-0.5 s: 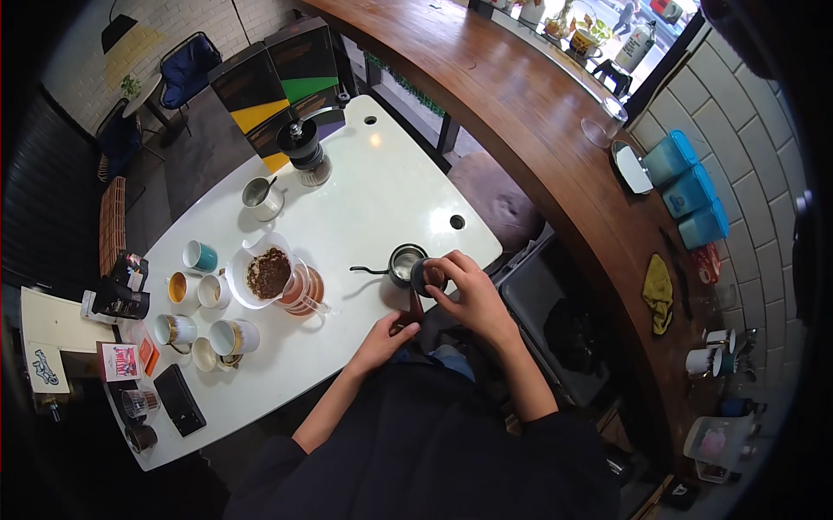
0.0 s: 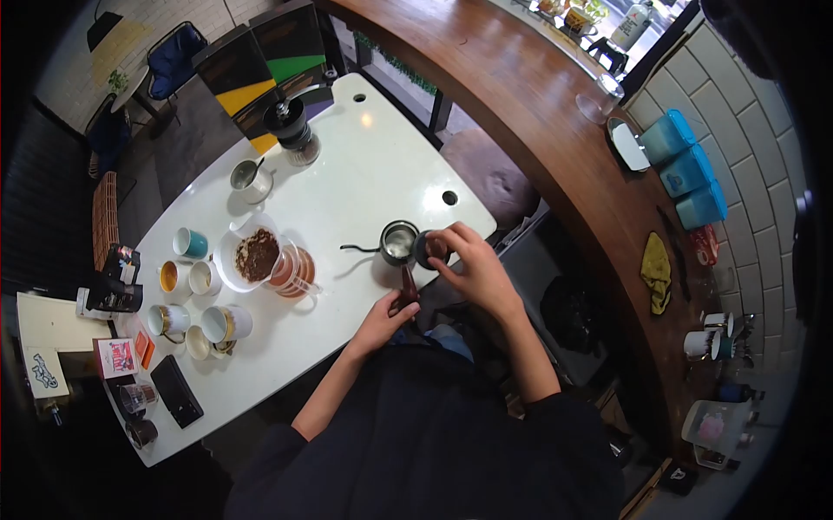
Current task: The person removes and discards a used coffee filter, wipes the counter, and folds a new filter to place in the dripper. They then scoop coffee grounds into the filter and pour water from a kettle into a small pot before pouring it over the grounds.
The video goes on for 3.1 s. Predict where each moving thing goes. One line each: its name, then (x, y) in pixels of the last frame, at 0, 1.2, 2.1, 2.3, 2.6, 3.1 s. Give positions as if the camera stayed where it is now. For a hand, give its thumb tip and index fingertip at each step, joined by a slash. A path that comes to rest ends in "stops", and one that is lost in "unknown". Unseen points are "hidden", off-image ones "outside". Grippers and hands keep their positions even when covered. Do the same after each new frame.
dark kettle lid with wooden knob: (427, 248) (395, 239) (397, 242) (397, 244) (397, 244) (399, 255)
left hand: (417, 306)/(418, 297) (402, 301)/(406, 296) (369, 330)/(373, 323) (372, 342)/(375, 336) (379, 349)/(382, 342) (358, 372)/(363, 371)
right hand: (435, 263)/(431, 238) (400, 248)/(393, 230) (401, 249)/(395, 235) (399, 248)/(399, 235) (397, 247)/(399, 231) (416, 297)/(420, 292)

